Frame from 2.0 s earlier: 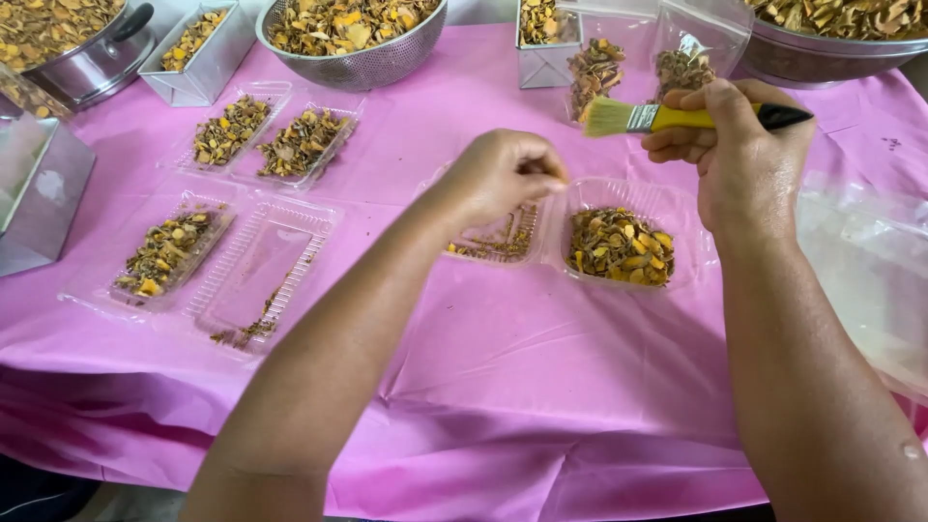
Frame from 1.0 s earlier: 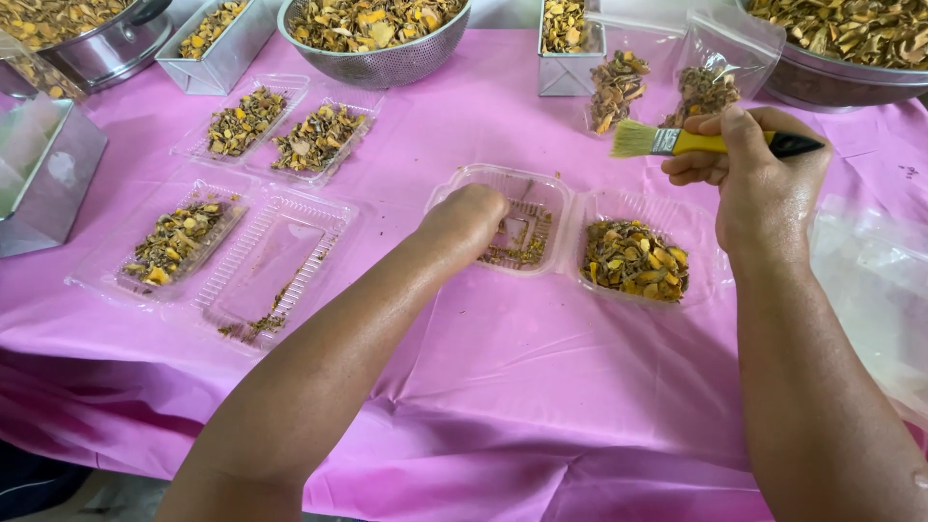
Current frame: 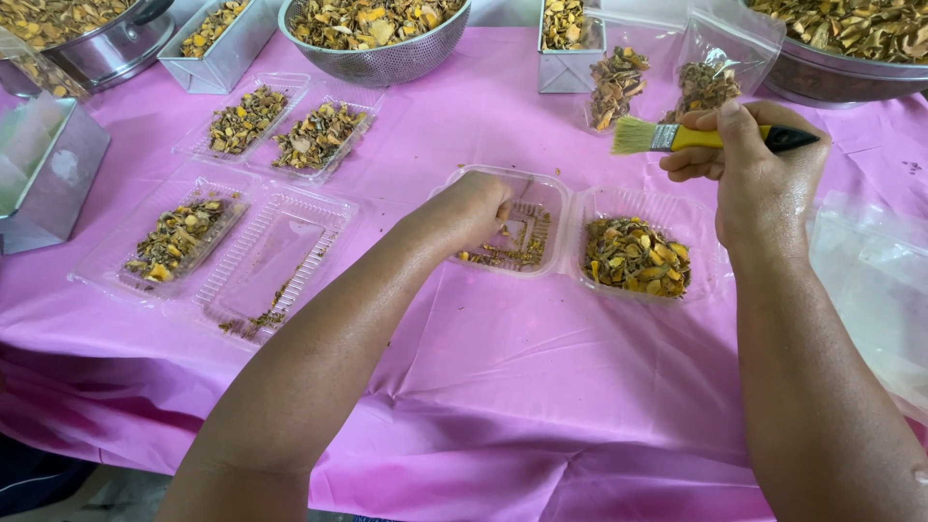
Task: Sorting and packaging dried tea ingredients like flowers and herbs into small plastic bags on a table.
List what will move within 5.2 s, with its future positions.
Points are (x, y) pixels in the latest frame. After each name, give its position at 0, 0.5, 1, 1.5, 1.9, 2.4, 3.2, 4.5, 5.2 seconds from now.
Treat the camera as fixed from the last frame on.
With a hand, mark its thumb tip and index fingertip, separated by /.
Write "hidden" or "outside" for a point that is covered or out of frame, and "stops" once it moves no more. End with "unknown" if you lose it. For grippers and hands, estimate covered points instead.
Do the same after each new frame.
left hand: (488, 234)/(490, 226) (502, 240)/(494, 233) (511, 209)/(513, 214) (614, 224)/(651, 233) (465, 253)/(465, 250) (467, 269)/(475, 260) (528, 187)/(533, 167) (622, 208)/(629, 192) (596, 233)/(577, 236)
right hand: (727, 103)/(691, 127) (726, 107)/(692, 126) (737, 102)/(701, 126) (745, 103)/(713, 123) (731, 103)/(704, 128) (731, 101)/(699, 130) (723, 117)/(695, 137) (749, 108)/(721, 125) (733, 115)/(707, 129)

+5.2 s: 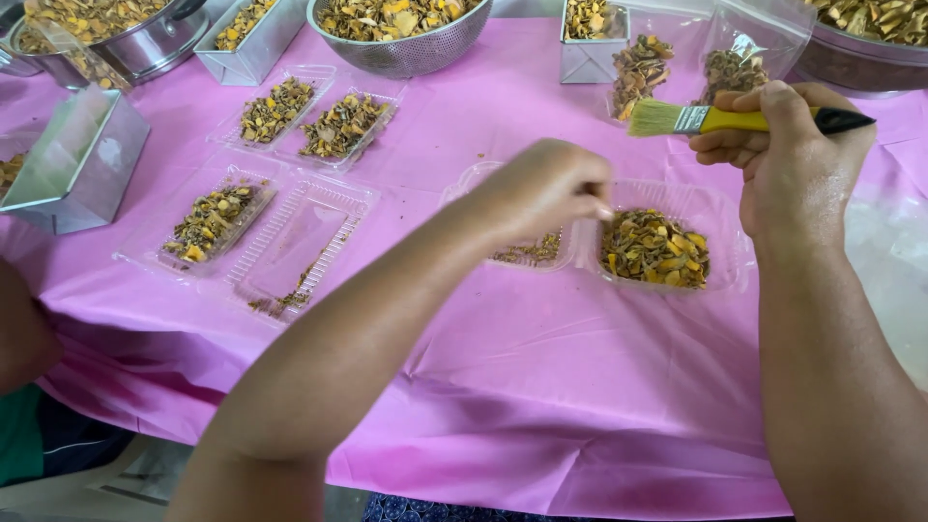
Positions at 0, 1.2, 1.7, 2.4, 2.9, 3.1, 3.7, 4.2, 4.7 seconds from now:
yellow paintbrush with black tip: (741, 120) (745, 118) (751, 117) (746, 120) (634, 173) (687, 146) (720, 126) (599, 151) (563, 154)
left hand: (613, 216)/(593, 219) (647, 193)/(636, 209) (491, 219)/(491, 218) (504, 223)/(529, 242) (536, 190)/(537, 187) (533, 171)/(533, 172) (525, 198)/(591, 171) (394, 405)/(413, 389) (386, 338)/(409, 311)
right hand: (756, 95)/(729, 110) (763, 96)/(733, 106) (771, 90)/(742, 107) (762, 93)/(731, 109) (645, 145)/(622, 163) (694, 117)/(681, 140) (706, 127)/(697, 125) (587, 182)/(574, 171) (594, 201)/(533, 181)

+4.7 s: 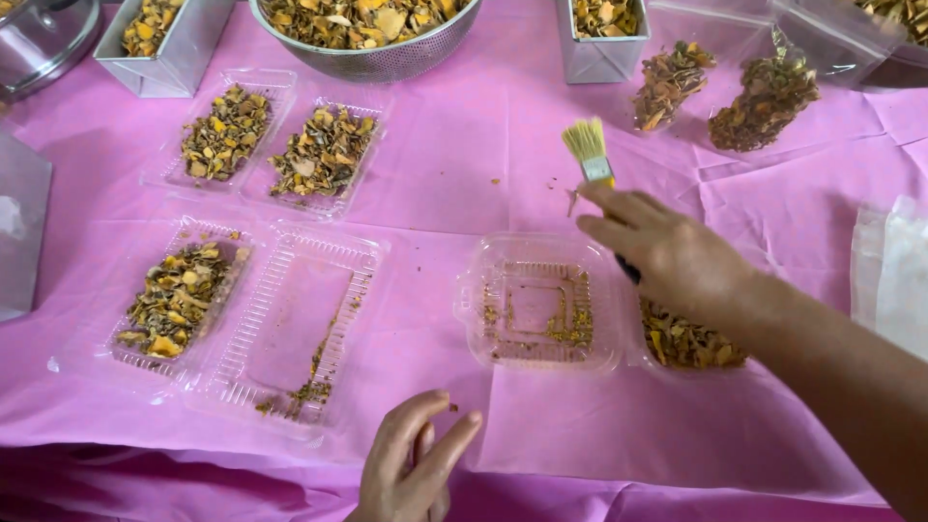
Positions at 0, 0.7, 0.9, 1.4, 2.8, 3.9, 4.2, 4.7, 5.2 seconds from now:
yellow paintbrush with black tip: (605, 191) (611, 213) stops
small clear zip bag: (895, 278) (895, 278) (895, 278) outside (690, 130) (579, 130) (595, 124) (599, 200) (568, 196)
left hand: (454, 453)/(478, 419) (427, 426)/(462, 400) (492, 424)/(501, 398) (556, 413)/(575, 394) (633, 239)/(671, 57) (596, 151)/(644, 124) (636, 199)/(704, 125) (616, 232)/(651, 90) (630, 250)/(655, 90)
right hand: (642, 241)/(575, 224) (753, 199)/(700, 168) outside/(907, 229) (927, 396)/(906, 357) (798, 129)/(774, 78) (714, 184)/(686, 130) (688, 157)/(680, 140) (680, 172)/(647, 178) (690, 181)/(678, 196)

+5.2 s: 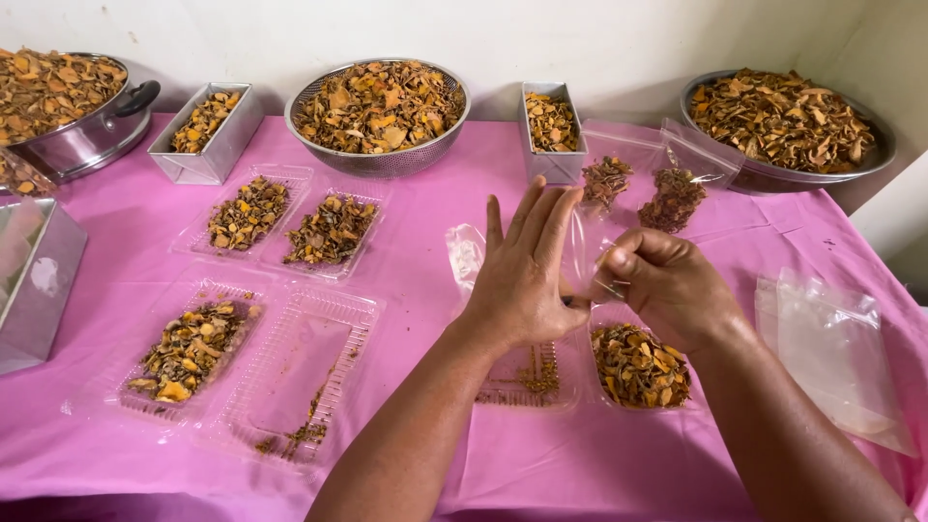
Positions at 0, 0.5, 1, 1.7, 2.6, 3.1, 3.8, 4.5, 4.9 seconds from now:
yellow paintbrush with black tip: (563, 278) (563, 278) (563, 278) (563, 278) (708, 315) (713, 323) stops
small clear zip bag: (529, 264) (556, 253) (575, 254) (528, 214) (531, 216) (542, 239) (519, 259) (547, 288) (553, 298)
handful of dried herb slices: hidden hidden hidden hidden hidden hidden (649, 330) (683, 316) (702, 305)
left hand: (578, 304)/(579, 187) (582, 308)/(597, 199) (565, 292)/(589, 204) (555, 241)/(511, 166) (557, 246)/(515, 168) (562, 277)/(542, 177) (576, 320)/(590, 217) (562, 313)/(619, 246) (580, 326)/(624, 255)
right hand: (615, 251)/(608, 262) (622, 254)/(634, 252) (568, 282)/(579, 224) (557, 277)/(571, 255) (729, 330)/(724, 301) (647, 379)/(604, 345) (657, 343)/(634, 307) (686, 313)/(694, 275) (718, 301)/(726, 271)

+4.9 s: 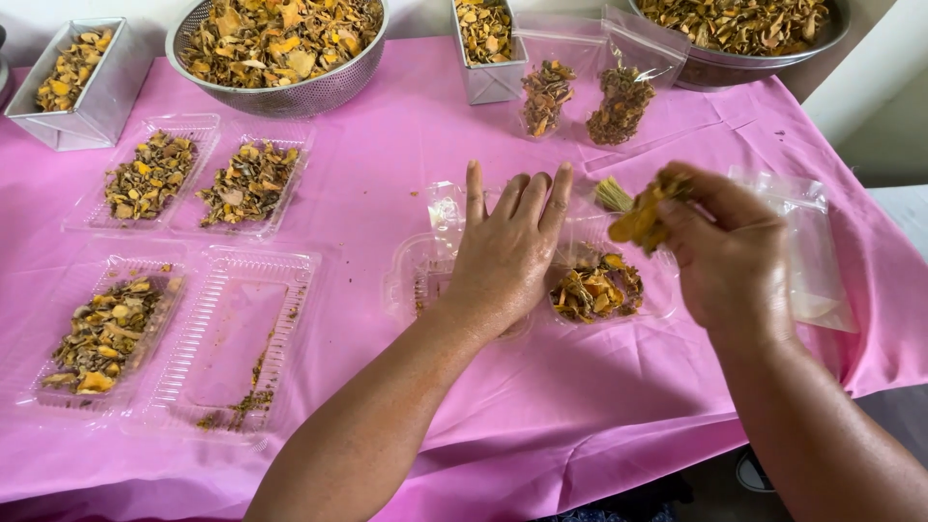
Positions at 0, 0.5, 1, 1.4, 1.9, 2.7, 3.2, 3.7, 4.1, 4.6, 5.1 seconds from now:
small clear zip bag: (496, 225) (503, 227) (498, 228) (504, 250) (504, 246) (476, 157) (495, 169) (489, 168) (504, 179) (518, 178) (501, 165)
handful of dried herb slices: (648, 212) (612, 209) (596, 228) (590, 233) (576, 239) (487, 165) (487, 188) (511, 200) (519, 211) (537, 227) (481, 194)
left hand: (529, 252)/(565, 167) (530, 244)/(568, 172) (531, 246)/(567, 168) (539, 259)/(571, 185) (578, 274)/(567, 180) (526, 178)/(453, 109) (537, 189)/(479, 122) (476, 153)/(474, 95) (481, 150)/(477, 91) (522, 196)/(501, 94) (536, 190)/(475, 99)
right hand: (664, 205)/(671, 172) (623, 215)/(639, 171) (602, 241)/(613, 208) (594, 252)/(608, 193) (600, 243)/(587, 206) (666, 90)/(646, 87) (590, 316)/(557, 261) (537, 304)/(538, 154) (523, 296)/(537, 156) (494, 299)/(523, 159) (594, 294)/(578, 247)

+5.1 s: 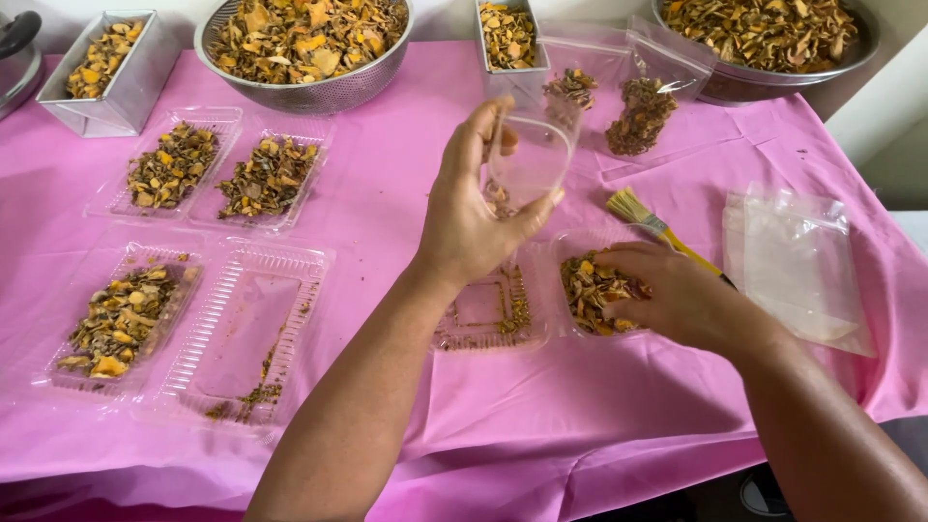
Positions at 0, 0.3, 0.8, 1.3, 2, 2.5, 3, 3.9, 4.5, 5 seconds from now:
small clear zip bag: (522, 171) (557, 216) (574, 230) (535, 253) (514, 263) (510, 262) (524, 257) (513, 162) (551, 204) (538, 254)
pinch of dried herb slices: hidden hidden hidden (633, 272) (616, 254) (604, 260) (594, 248) (508, 203) hidden hidden
pinch of dried herb slices: hidden hidden hidden hidden hidden hidden hidden hidden (598, 285) (661, 213)
left hand: (556, 198)/(500, 105) (576, 240)/(567, 158) (595, 272)/(591, 162) (557, 275)/(570, 189) (558, 282)/(568, 211) (567, 287)/(570, 214) (584, 275)/(584, 196) (550, 206)/(480, 102) (577, 236)/(559, 136) (588, 277)/(586, 188)
right hand: (607, 305)/(592, 257) (601, 315)/(580, 267) (607, 296)/(596, 274) (630, 275)/(623, 239) (620, 244)/(608, 219) (609, 228)/(597, 214) (612, 229)/(602, 219) (586, 330)/(565, 287) (600, 298)/(580, 273) (682, 236)/(669, 204)

